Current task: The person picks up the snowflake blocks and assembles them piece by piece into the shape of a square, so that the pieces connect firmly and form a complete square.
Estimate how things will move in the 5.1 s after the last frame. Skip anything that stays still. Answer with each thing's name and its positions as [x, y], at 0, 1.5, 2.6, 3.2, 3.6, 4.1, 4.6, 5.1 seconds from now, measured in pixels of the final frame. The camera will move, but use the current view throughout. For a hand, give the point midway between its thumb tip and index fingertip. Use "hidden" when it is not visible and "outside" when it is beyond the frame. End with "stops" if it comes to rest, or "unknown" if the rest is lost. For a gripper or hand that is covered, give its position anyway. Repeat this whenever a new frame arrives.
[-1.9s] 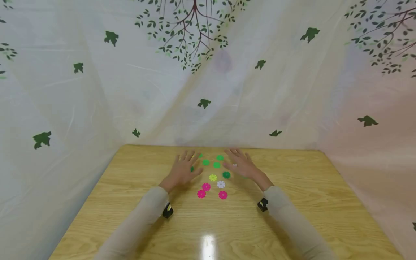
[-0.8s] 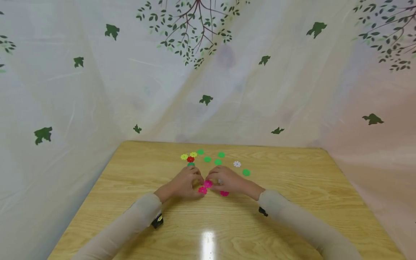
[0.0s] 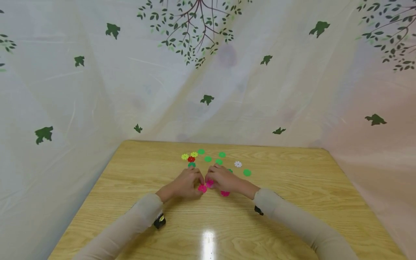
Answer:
pink snowflake block: [203, 188] [207, 166] [212, 157] [214, 157] [212, 162] [208, 166] stops
pink snowflake block: [210, 183] [213, 163] [216, 153] [218, 153] [215, 158] [213, 164] [211, 161] [210, 162]
yellow snowflake block: [216, 175] [216, 175] [216, 175] [216, 175] [216, 175] [216, 175] [215, 173] [217, 165]
left hand: [203, 189] [206, 163] [211, 154] [213, 154] [212, 157] [209, 161] stops
right hand: [208, 186] [215, 162] [219, 153] [220, 153] [216, 158] [218, 166] [215, 175] [218, 165]

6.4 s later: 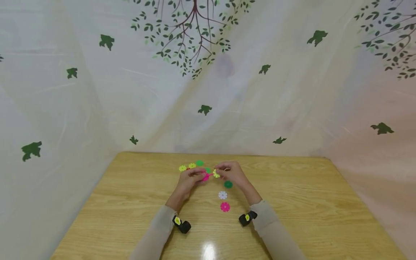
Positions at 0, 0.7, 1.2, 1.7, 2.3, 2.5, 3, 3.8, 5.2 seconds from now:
yellow snowflake block: [216, 173] [219, 166] [220, 167] [216, 168] [207, 165] [206, 166] [204, 168] [206, 171] [212, 169]
white snowflake block: [222, 195] [222, 195] [222, 195] [222, 195] [222, 195] [222, 195] [222, 197] [218, 176] [217, 164]
left hand: [206, 172] [209, 167] [209, 168] [214, 167] [205, 166] [205, 165] [205, 168] [207, 170] [213, 167]
right hand: [216, 169] [221, 162] [220, 163] [216, 164] [218, 169] [219, 178] [222, 197] [217, 176] [217, 162]

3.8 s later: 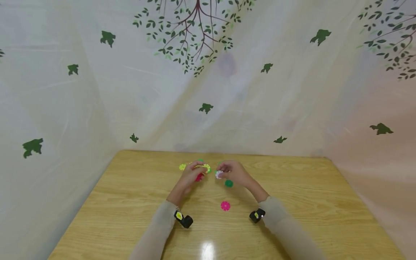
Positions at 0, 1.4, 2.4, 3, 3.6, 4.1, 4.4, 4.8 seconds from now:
white snowflake block: [219, 174] [217, 162] [217, 162] [216, 161] [214, 161] stops
right hand: [218, 173] [218, 160] [218, 161] [217, 161] [221, 162] [228, 179] [228, 184] [228, 183]

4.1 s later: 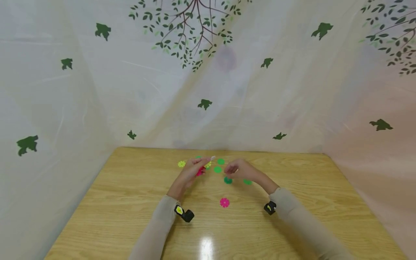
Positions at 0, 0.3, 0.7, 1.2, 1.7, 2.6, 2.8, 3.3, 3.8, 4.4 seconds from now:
pink snowflake block: [200, 173] [199, 173] [198, 173] [199, 175] [199, 175] [200, 175] [201, 175] [200, 175] [202, 181] [199, 182]
dark green snowflake block: [228, 180] [227, 180] [228, 179] [222, 159] [219, 156] [217, 157] [217, 157] [216, 158] [214, 159] [206, 157]
right hand: [227, 175] [227, 180] [227, 180] [221, 158] [218, 154] [217, 155] [217, 154] [217, 156] [216, 156] [218, 168]

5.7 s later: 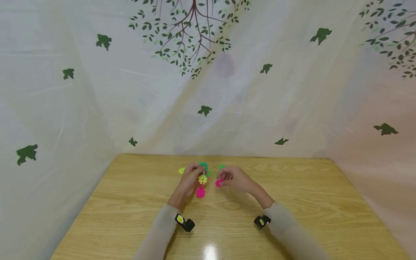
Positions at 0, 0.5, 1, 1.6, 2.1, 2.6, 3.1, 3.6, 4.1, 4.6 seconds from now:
pink snowflake block: [201, 193] [205, 193] [206, 195] [215, 195] [217, 195] [213, 194] [211, 193] [210, 194] stops
pink snowflake block: [202, 187] [205, 187] [206, 187] [213, 187] [215, 188] [213, 187] [210, 187] stops
yellow snowflake block: [203, 179] [206, 180] [206, 180] [212, 180] [213, 180] [211, 179] [209, 179] stops
pink snowflake block: [219, 183] [216, 166] [215, 165] [217, 164] [217, 164] [216, 163] [213, 165] stops
light green snowflake block: [249, 187] [249, 187] [249, 187] [249, 187] [249, 187] [249, 187] [249, 187] [249, 187] [248, 186] [235, 177]
right hand: [219, 182] [217, 167] [214, 167] [216, 165] [217, 164] [216, 165] [225, 161] [243, 178] [249, 188] [236, 175]

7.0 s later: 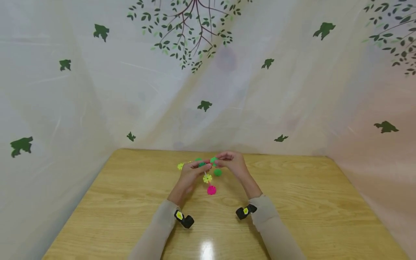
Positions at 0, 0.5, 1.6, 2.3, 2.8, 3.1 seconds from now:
dark green snowflake block: [202, 165] [201, 168] [202, 173] hidden hidden hidden
white snowflake block: [238, 174] [238, 174] [238, 174] [236, 175] [217, 161] [216, 162]
right hand: [216, 160] [215, 160] [239, 172] [237, 174] [218, 161] [217, 161]

